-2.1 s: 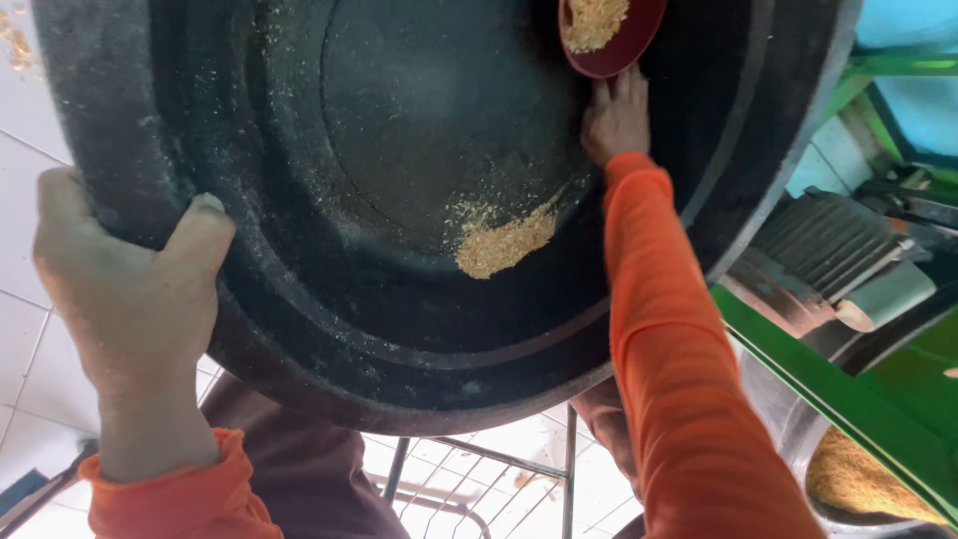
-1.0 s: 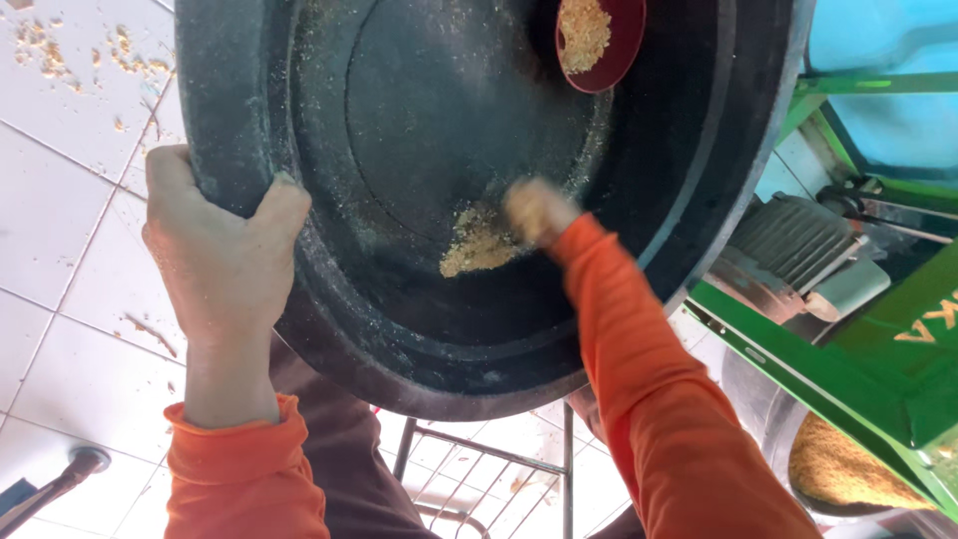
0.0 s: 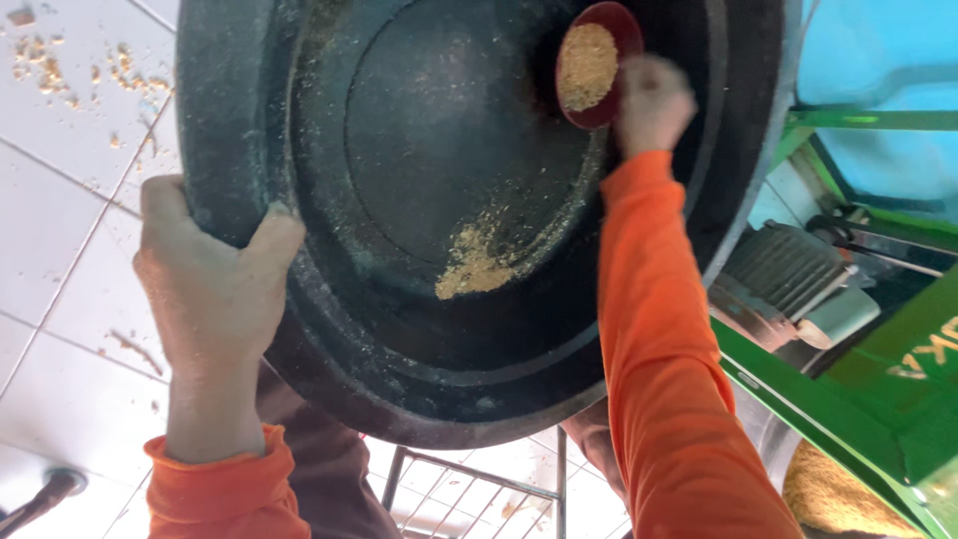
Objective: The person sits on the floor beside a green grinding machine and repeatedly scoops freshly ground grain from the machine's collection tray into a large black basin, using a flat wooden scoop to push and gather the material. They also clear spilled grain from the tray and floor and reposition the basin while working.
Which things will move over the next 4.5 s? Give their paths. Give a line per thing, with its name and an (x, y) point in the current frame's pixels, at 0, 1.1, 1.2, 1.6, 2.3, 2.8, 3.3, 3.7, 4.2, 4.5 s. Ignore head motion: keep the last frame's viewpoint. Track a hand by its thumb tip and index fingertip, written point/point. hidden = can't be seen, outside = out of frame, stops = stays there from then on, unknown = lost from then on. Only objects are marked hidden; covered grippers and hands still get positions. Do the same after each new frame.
large black plastic basin: (476, 127) (477, 144) (477, 150) (481, 145) (487, 139) (478, 145) (494, 157) (500, 176) stops
small red and black bowl: (597, 64) (597, 64) (597, 64) (597, 64) (597, 64) (590, 98) (584, 349) outside hidden outside
left hand: (275, 211)/(218, 202) (282, 212)/(224, 194) (284, 213)/(226, 196) (288, 214)/(232, 199) (284, 215)/(236, 199) (284, 224)/(216, 219) (311, 190)/(235, 213) outside/(441, 486) outside outside
right hand: (637, 59)/(637, 56) (455, 260)/(456, 230) (462, 272)/(456, 246) (403, 255)/(443, 257) (642, 75)/(641, 70) (580, 113)/(579, 119) (569, 272)/(575, 265) outside/(655, 503) outside outside

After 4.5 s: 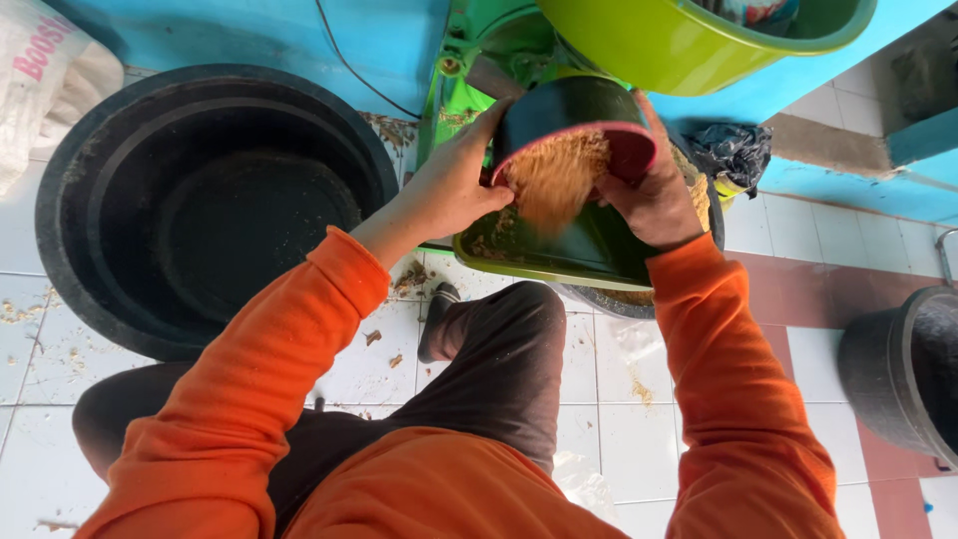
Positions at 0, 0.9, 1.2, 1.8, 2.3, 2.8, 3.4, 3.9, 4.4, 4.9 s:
small red and black bowl: (573, 138) (582, 127) (402, 112) (237, 256) (268, 257) stops
flat wooden spatula: (581, 125) (581, 125) (581, 125) (581, 125) (581, 125) (581, 125) (581, 125) (581, 125) (630, 145) (691, 280)
left hand: (514, 189)/(511, 87) (507, 148)/(511, 72) (364, 167)/(334, 104) (239, 268)/(230, 275) (527, 105)/(554, 136) (499, 94)/(562, 114) (476, 91)/(521, 127) (533, 186)/(526, 181) (529, 168)/(537, 164) (476, 180)/(495, 162)
right hand: (598, 184)/(640, 98) (593, 206)/(656, 119) (565, 248)/(552, 210) (583, 165)/(574, 152) (632, 161)/(575, 123) (594, 176)/(566, 142) (612, 175)/(577, 130) (636, 171)/(652, 132) (720, 198)/(726, 184) (758, 303)/(794, 285)

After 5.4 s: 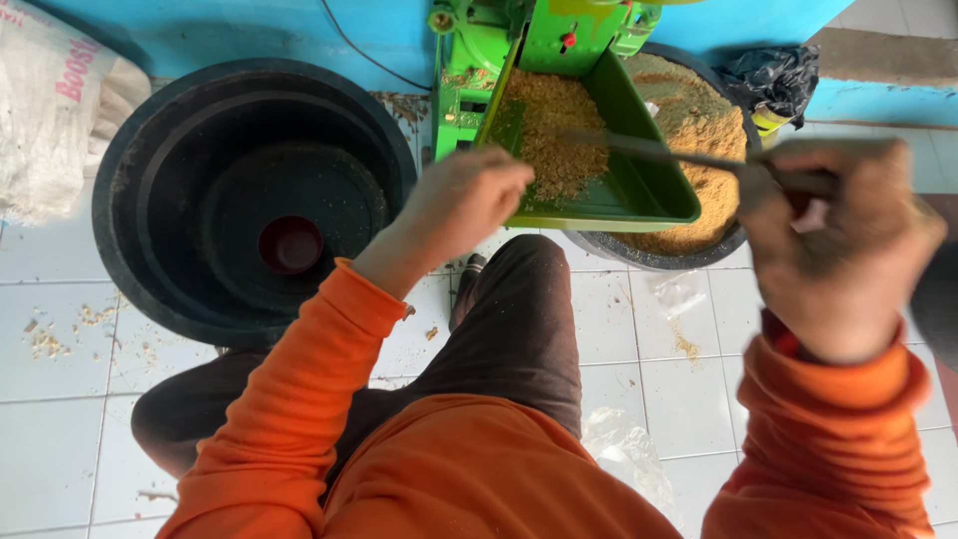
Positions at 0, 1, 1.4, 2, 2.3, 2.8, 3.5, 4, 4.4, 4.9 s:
flat wooden spatula: (704, 162) (666, 126) (646, 123) (624, 177) (620, 137) (670, 163) (609, 127) (657, 204) (600, 151) (624, 140)
left hand: (518, 188)/(527, 181) (509, 167)/(513, 174) (536, 194)/(537, 191) (501, 160)/(515, 120) (499, 158)/(508, 116) (524, 172)/(522, 164) (523, 177)/(511, 175) (513, 156)/(509, 151) (512, 158)/(507, 152) (521, 166)/(513, 160)
right hand: (746, 178)/(780, 176) (720, 164)/(743, 169) (683, 161)/(700, 160) (689, 226)/(706, 225) (637, 177)/(649, 178) (720, 209)/(738, 218) (634, 175)/(642, 168) (753, 255)/(766, 248) (642, 185)/(656, 182) (661, 189)/(668, 180)

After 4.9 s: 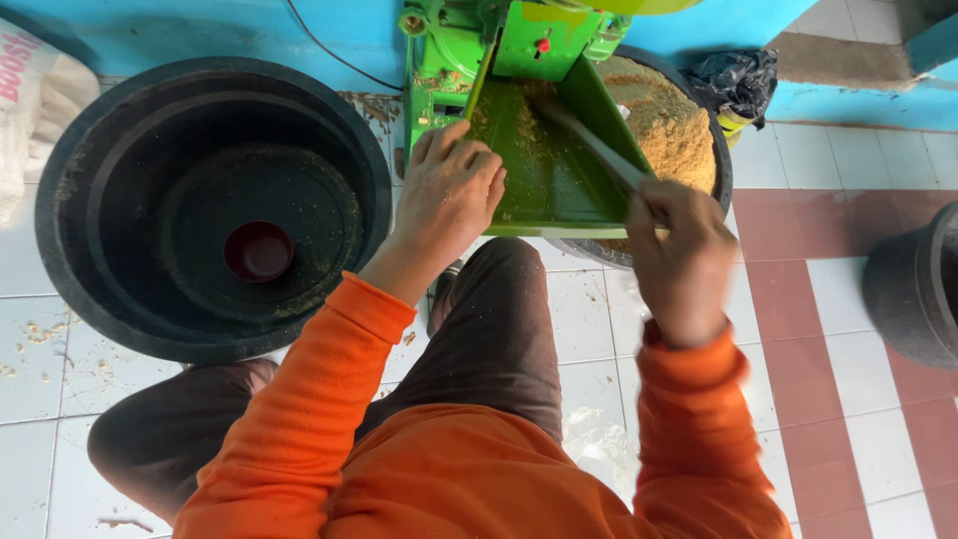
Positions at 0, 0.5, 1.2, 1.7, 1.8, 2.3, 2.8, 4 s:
flat wooden spatula: (602, 150) (634, 204) (586, 130) (583, 132) (590, 146) (612, 181) (567, 138) (644, 175)
left hand: (499, 173)/(490, 167) (490, 190)/(492, 177) (525, 193)/(521, 184) (529, 199)/(518, 187) (530, 198)/(518, 185) (409, 132)/(409, 107) (334, 214)/(328, 185) (295, 300)/(272, 270)
right hand: (638, 197)/(645, 189) (723, 245)/(735, 241) (621, 176)/(627, 168) (610, 172)/(613, 167) (622, 187)/(625, 181) (690, 235)/(706, 228) (603, 177)/(613, 165) (699, 205)/(700, 197)

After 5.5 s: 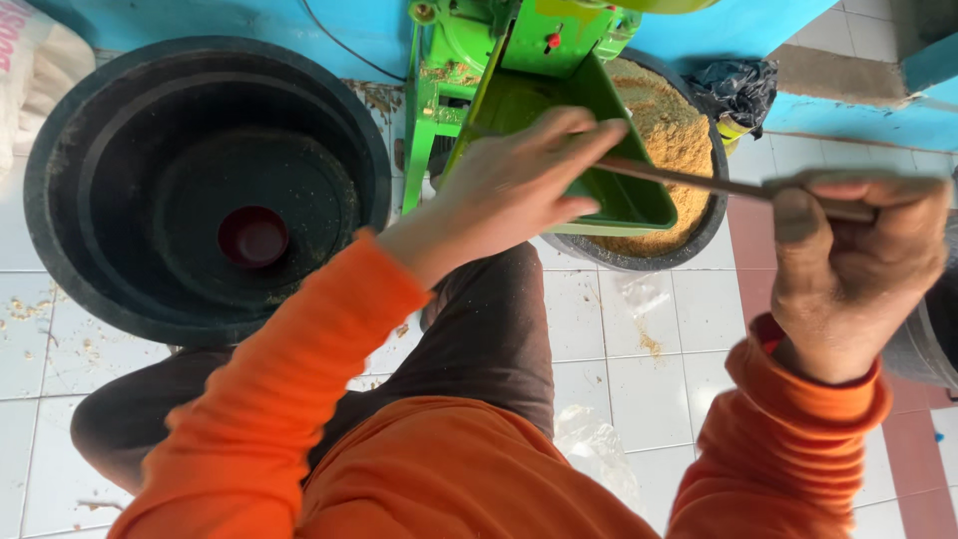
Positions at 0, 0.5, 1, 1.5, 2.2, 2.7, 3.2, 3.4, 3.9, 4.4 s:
flat wooden spatula: (696, 181) outside outside outside outside outside outside outside (482, 8) (540, 21)
left hand: (590, 195)/(598, 140) (572, 52)/(540, 52) (561, 3)/(518, 15) (534, 27)/(512, 37) (508, 38)/(504, 40) (491, 55)/(487, 56) (504, 78)/(500, 76) (494, 84)/(487, 81) (506, 85)/(501, 81) (540, 97)/(527, 92)
right hand: (792, 200)/(822, 202) (562, 203)/(521, 205) (499, 170)/(465, 149) (524, 195)/(484, 166) (542, 194)/(520, 173) (548, 189)/(549, 157) (515, 159)/(532, 119) (509, 128)/(506, 110) (536, 102)/(542, 99) (563, 86)/(558, 62)

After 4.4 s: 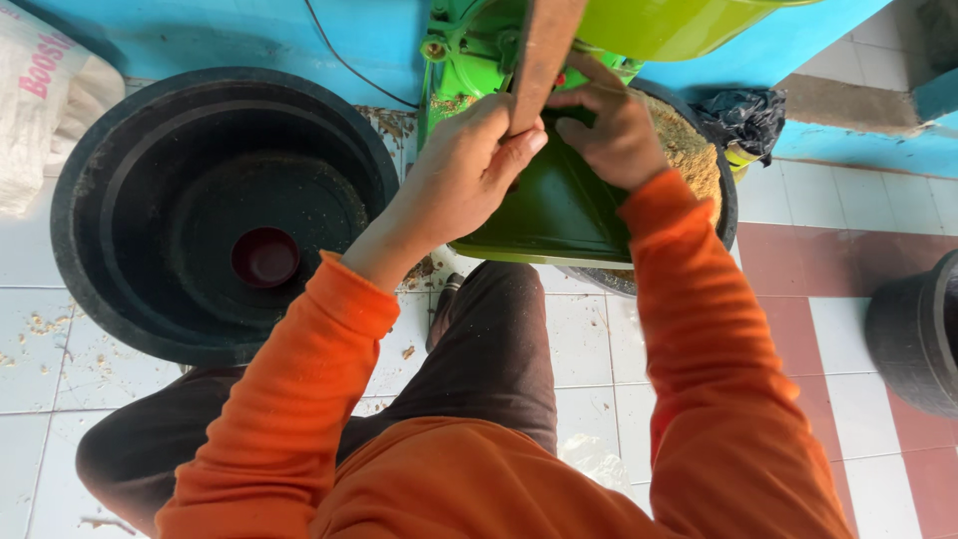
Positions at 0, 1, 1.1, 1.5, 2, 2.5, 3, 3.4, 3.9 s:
flat wooden spatula: (540, 67) (557, 174) (559, 161) (558, 161) (580, 197) (587, 175) (588, 170) (616, 204) (633, 201)
left hand: (541, 138)/(529, 132) (455, 276)/(461, 243) (388, 291)/(375, 260) (208, 344)/(179, 322) (164, 362)/(124, 342) (354, 342)/(348, 310) (328, 347)/(317, 317) (323, 342)/(309, 311) (375, 343)/(375, 320)
right hand: (566, 122)/(561, 99) (591, 214)/(601, 209) (591, 202)/(594, 198) (583, 200)/(579, 188) (633, 234)/(625, 221) (620, 210)/(615, 197) (617, 208)/(611, 192) (710, 286)/(706, 263) (708, 264)/(699, 245)

